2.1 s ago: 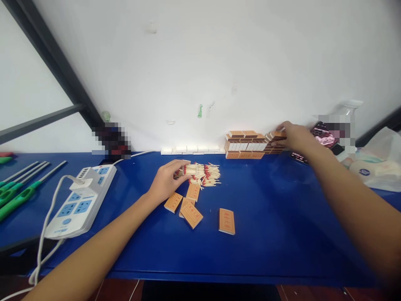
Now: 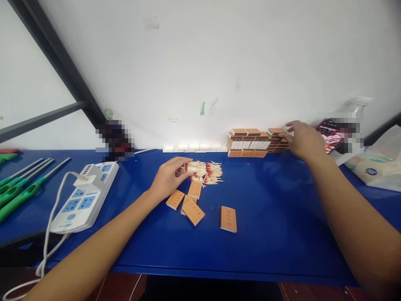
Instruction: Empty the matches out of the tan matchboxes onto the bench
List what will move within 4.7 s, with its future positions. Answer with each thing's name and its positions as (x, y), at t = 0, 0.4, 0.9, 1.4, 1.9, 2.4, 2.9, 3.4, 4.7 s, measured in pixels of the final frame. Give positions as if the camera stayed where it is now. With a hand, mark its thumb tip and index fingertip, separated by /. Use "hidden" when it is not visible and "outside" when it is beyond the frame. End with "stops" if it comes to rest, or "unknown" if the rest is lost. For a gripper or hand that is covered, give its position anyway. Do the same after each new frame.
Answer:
white matchbox tray: (190, 167) (191, 167) (183, 162) (185, 164) (184, 164) (183, 164) (181, 161) (169, 152) (168, 147)
pile of red-tipped matches: (207, 173) (207, 173) (207, 173) (207, 173) (207, 173) (207, 173) (207, 173) (186, 170) (202, 170)
left hand: (192, 173)/(194, 162) (193, 172)/(194, 160) (183, 167)/(183, 154) (183, 169)/(184, 156) (180, 167)/(183, 163) (178, 166)/(181, 163) (179, 160)/(180, 154) (167, 149)/(166, 149) (175, 143)/(172, 142)
right hand: (283, 132)/(286, 126) (231, 147)/(231, 150) (186, 158)/(187, 163) (190, 160)/(190, 163) (190, 165)/(191, 165) (190, 165)/(191, 164) (189, 159)/(188, 159) (185, 178)/(185, 173) (227, 215)/(222, 198)

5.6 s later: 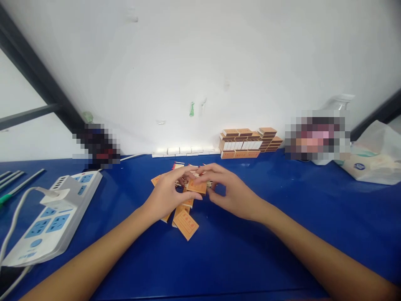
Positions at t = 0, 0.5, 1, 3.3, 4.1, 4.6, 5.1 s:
tan matchbox sleeve: (197, 186) (198, 175) (206, 171) (280, 138) (274, 139) stops
white matchbox tray: hidden hidden (191, 174) (183, 169) stops
left hand: (202, 196)/(199, 168) (195, 186)/(195, 169) (194, 182)/(193, 168) (184, 174)/(185, 164) (180, 173)/(179, 160) (177, 172)/(177, 163) (182, 172)/(181, 171)
right hand: (210, 189)/(194, 185) (203, 176)/(207, 173) (211, 167)/(212, 175) (282, 141)/(290, 134) (184, 163)/(186, 169) (187, 167)/(185, 169) (191, 165)/(194, 168)

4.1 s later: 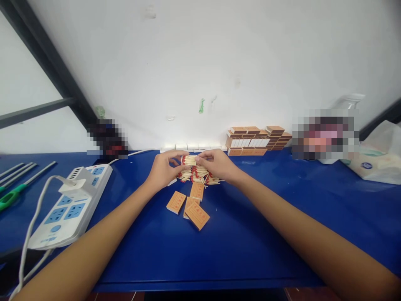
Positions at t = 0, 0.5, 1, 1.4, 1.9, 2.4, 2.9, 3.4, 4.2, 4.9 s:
left hand: (190, 167)/(189, 155) (187, 167)/(186, 158) (193, 167)/(190, 166) (189, 162)/(187, 168) (187, 159)/(184, 169) (189, 159)/(184, 171) (187, 158)/(183, 169) (187, 161)/(184, 169) (184, 160)/(184, 166) (182, 170)/(182, 164)
right hand: (194, 158)/(195, 164) (197, 163)/(195, 165) (200, 161)/(203, 163) (198, 162)/(200, 163) (196, 157)/(195, 154) (191, 160)/(192, 161) (193, 163)/(191, 163) (190, 169)/(190, 164) (194, 163)/(195, 161) (194, 169)/(192, 166)

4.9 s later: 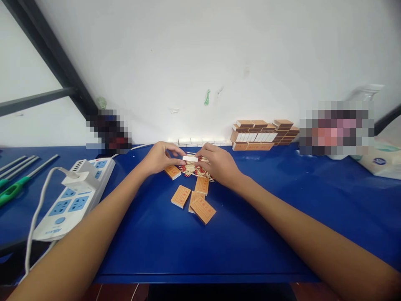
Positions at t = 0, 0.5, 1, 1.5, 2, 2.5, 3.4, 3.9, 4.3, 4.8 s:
white matchbox tray: (190, 158) (191, 158) (192, 152) (189, 149) stops
left hand: (187, 163)/(186, 157) (187, 162)/(186, 156) (189, 156)/(188, 151) (186, 148)/(185, 145) stops
right hand: (198, 163)/(197, 159) (200, 160)/(197, 158) (198, 157)/(197, 154) (211, 170)/(205, 169) (212, 172)/(210, 173) (211, 171)/(211, 173) (207, 163)/(206, 162) (213, 172)/(213, 172) (211, 170)/(214, 172) (207, 169)/(208, 170)

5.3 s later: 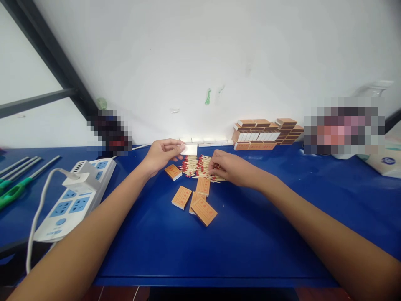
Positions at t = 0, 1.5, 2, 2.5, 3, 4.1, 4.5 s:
tan matchbox: (205, 211) (205, 211) (205, 211) (205, 211) (205, 211) (203, 219) (203, 223)
tan matchbox: (203, 186) (203, 186) (203, 186) (203, 186) (203, 186) (203, 191) (199, 195)
tan matchbox: (196, 202) (196, 202) (196, 202) (196, 202) (196, 202) (195, 208) (194, 211)
right hand: (211, 171)/(214, 173) (208, 169)/(211, 172) (214, 175)/(215, 175) (212, 174)/(216, 176) (211, 170)/(214, 172) (208, 177)/(210, 180) (215, 183)/(219, 184)

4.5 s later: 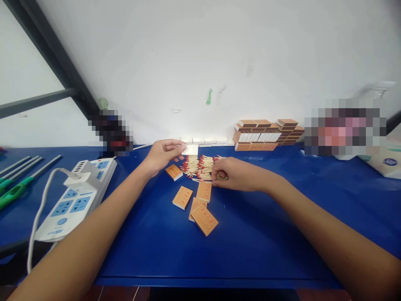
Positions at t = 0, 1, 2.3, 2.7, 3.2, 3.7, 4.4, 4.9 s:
right hand: (216, 183)/(220, 185) (216, 181)/(222, 183) (196, 173)/(199, 174) (205, 168)/(203, 171) (205, 179)/(207, 180) (204, 182)/(206, 184) (203, 181)/(203, 182) (198, 179)/(200, 180)

